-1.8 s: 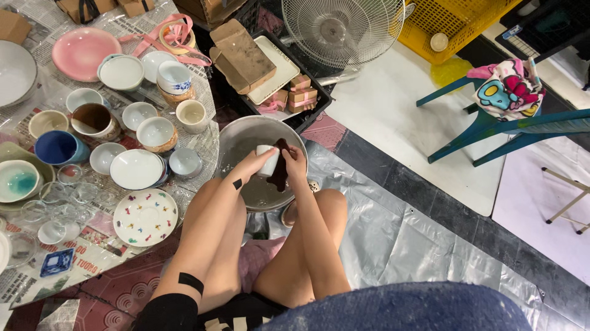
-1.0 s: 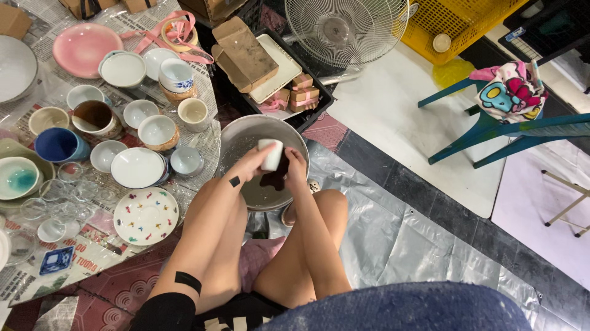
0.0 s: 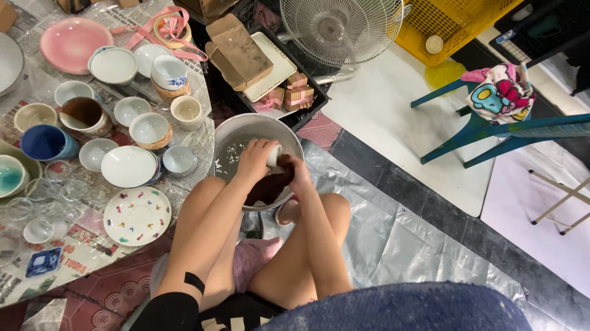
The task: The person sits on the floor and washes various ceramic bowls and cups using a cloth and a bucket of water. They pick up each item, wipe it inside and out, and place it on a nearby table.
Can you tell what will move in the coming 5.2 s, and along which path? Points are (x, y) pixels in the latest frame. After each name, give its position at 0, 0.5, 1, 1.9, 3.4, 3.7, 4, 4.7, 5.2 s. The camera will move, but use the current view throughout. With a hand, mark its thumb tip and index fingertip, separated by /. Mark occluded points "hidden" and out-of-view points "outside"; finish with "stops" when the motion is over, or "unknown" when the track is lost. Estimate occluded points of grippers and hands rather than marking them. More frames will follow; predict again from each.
white ceramic cup: (274, 155) (280, 149) (279, 149) (271, 161) (263, 140) (263, 141) (268, 141) (249, 178) (264, 152)
dark brown cloth: (270, 186) (281, 175) (278, 175) (266, 187) (284, 179) (284, 174) (285, 174) (277, 170) (277, 175)
left hand: (266, 165)/(276, 142) (286, 159)/(282, 133) (288, 158)/(282, 130) (267, 161)/(280, 148) (270, 152)/(264, 126) (275, 148)/(265, 124) (282, 153)/(260, 135) (260, 188)/(242, 176) (275, 158)/(256, 142)
right hand: (286, 157)/(282, 152) (297, 150)/(292, 144) (291, 148)/(287, 143) (274, 169)/(273, 165) (307, 150)/(301, 146) (292, 150)/(292, 148) (304, 146)/(302, 147) (274, 179)/(285, 164) (279, 177)/(281, 162)

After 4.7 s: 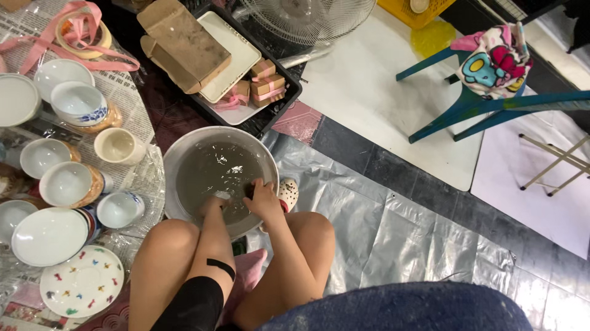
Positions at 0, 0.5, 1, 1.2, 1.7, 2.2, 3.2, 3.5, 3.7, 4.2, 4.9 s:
white ceramic cup: (222, 197) (234, 171) (232, 184) (228, 186) (228, 186) (235, 178) (226, 188) (230, 187) (228, 184) (228, 186) (215, 181)
dark brown cloth: (249, 190) (250, 195) (249, 179) (242, 186) (240, 206) (251, 195) (221, 215) (232, 207) (229, 211) (232, 210) (249, 204)
left hand: (235, 207)/(214, 195) (246, 176)/(224, 160) (244, 195)/(224, 179) (242, 188)/(222, 179) (218, 172)/(231, 175) (242, 177)/(230, 173) (230, 184)/(226, 179) (234, 184)/(223, 173) (232, 180)/(222, 172) (227, 176)/(220, 178) (201, 168)/(213, 170)
right hand: (247, 201)/(258, 183) (252, 198)/(253, 180) (245, 171)/(255, 162) (238, 176)/(240, 174) (235, 174)/(243, 170) (257, 174)/(265, 160) (232, 202)/(230, 187) (238, 192)/(231, 189) (238, 188)/(229, 185) (238, 179)/(237, 176) (260, 166)/(261, 173)

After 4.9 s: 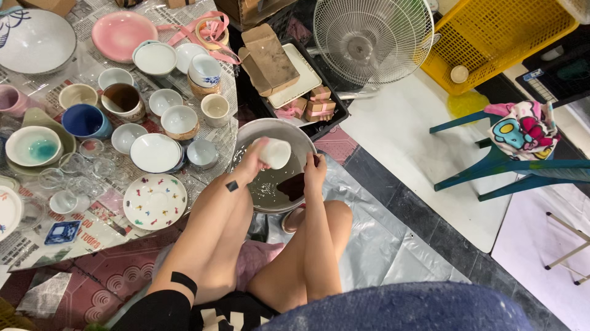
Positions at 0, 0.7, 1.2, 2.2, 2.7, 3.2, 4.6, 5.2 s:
white ceramic cup: (275, 153) (281, 148) (203, 116) (54, 52) (68, 73) (70, 82) stops
pink ceramic cup: (10, 100) (10, 100) (10, 100) (10, 100) (10, 100) (18, 86) (172, 75) (306, 158)
dark brown cloth: (293, 185) (279, 185) (284, 184) (291, 184) (285, 181) (271, 161) (286, 167) (303, 187)
left hand: (267, 139)/(274, 144) (285, 160)/(271, 141) (210, 136)/(188, 104) (79, 69)/(35, 50) (88, 82)/(45, 70) (36, 106)/(16, 90) (174, 96)/(169, 87) (311, 162)/(295, 131)
right hand: (310, 153)/(310, 160) (288, 154)/(286, 160) (295, 159)/(313, 152) (305, 183)/(307, 179) (290, 179)/(293, 174) (281, 146)/(287, 143) (298, 152)/(301, 152) (319, 166)/(307, 170)

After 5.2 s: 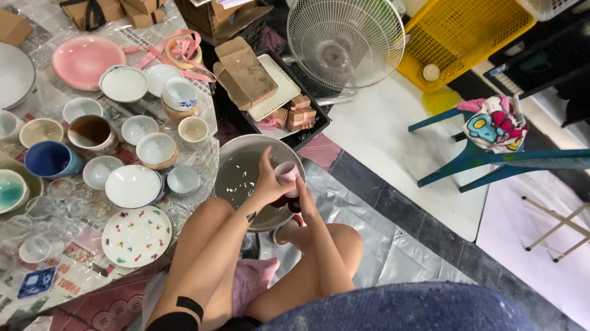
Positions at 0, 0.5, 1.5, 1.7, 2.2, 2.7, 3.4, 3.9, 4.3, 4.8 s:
pink ceramic cup: (287, 176) (265, 173) (263, 191) (272, 180) (277, 177) (285, 175) (284, 166) (279, 164) (276, 166) (277, 172)
dark brown cloth: (288, 201) (285, 200) (297, 187) (295, 181) (291, 187) (297, 186) (278, 192) stops
left hand: (292, 179)/(273, 149) (273, 168)/(266, 173) (276, 196)/(256, 187) (283, 188)/(268, 175) (283, 192)/(278, 169) (294, 189)/(286, 171) (293, 177)/(287, 158) (290, 175)/(276, 157) (287, 173)/(276, 158) (289, 169)/(277, 168)
right hand: (301, 180)/(290, 184) (295, 182)/(308, 179) (299, 182)/(313, 170) (306, 174)/(314, 168) (290, 176)/(301, 169) (302, 170)/(298, 166) (302, 168)/(284, 165) (296, 167)/(293, 169) stops

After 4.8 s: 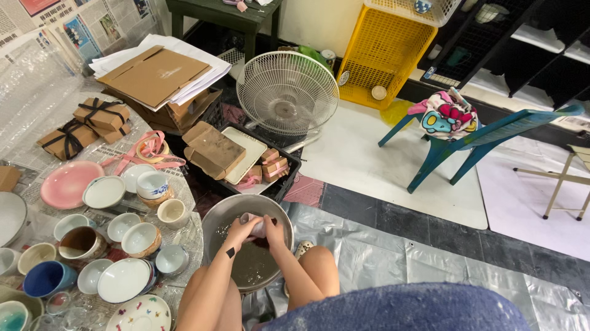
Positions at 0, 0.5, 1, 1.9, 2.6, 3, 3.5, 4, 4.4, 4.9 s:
pink ceramic cup: (254, 224) (249, 220) (260, 224) (248, 217) (247, 223) (254, 226) (267, 233) (269, 228) (265, 222) (252, 224)
dark brown cloth: (261, 241) (251, 249) (277, 217) (264, 247) (266, 230) (263, 223) (265, 230) (268, 236) (270, 241) (260, 242)
left hand: (260, 217)/(251, 220) (259, 221)/(241, 215) (259, 215)/(261, 218) (258, 213)/(258, 213) (254, 235)/(240, 213) (256, 238)/(250, 217) (260, 244)/(261, 221) (257, 238)/(265, 216) (262, 234)/(261, 210) (252, 238)/(247, 214)
right hand: (265, 214)/(265, 215) (262, 214)/(258, 217) (272, 209)/(268, 208) (262, 217)/(264, 212) (280, 208)/(281, 204) (255, 227)/(262, 207) (263, 226)/(261, 208) (272, 212)/(259, 206) (274, 205)/(262, 205) (255, 220)/(256, 207)

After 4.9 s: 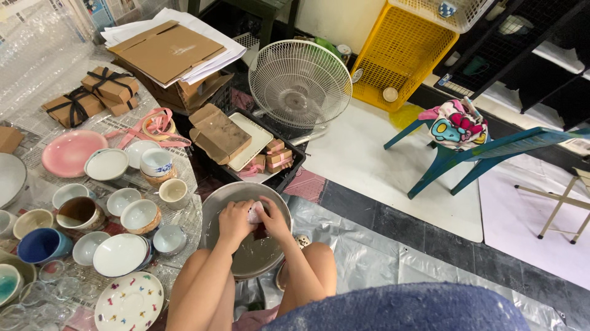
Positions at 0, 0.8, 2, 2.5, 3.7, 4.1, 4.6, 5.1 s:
pink ceramic cup: (255, 212) (262, 214) (261, 209) (265, 210) (268, 210) (270, 219) (262, 203) (267, 203)
dark brown cloth: (261, 231) (266, 241) (264, 236) (269, 239) (269, 233) (278, 207) (276, 225) (276, 224)
left hand: (254, 226)/(252, 202) (271, 226)/(257, 198) (260, 200)/(252, 201) (274, 213)/(262, 195) (276, 212)/(265, 202) (276, 209)/(279, 220) (264, 198)/(263, 200) (274, 211)/(257, 198)
right hand: (258, 209)/(261, 197) (272, 202)/(270, 205) (273, 202)/(272, 199) (275, 201)/(272, 201) (284, 193)/(275, 198) (285, 195)/(283, 201) (291, 199)/(283, 199) (290, 202)/(287, 201)

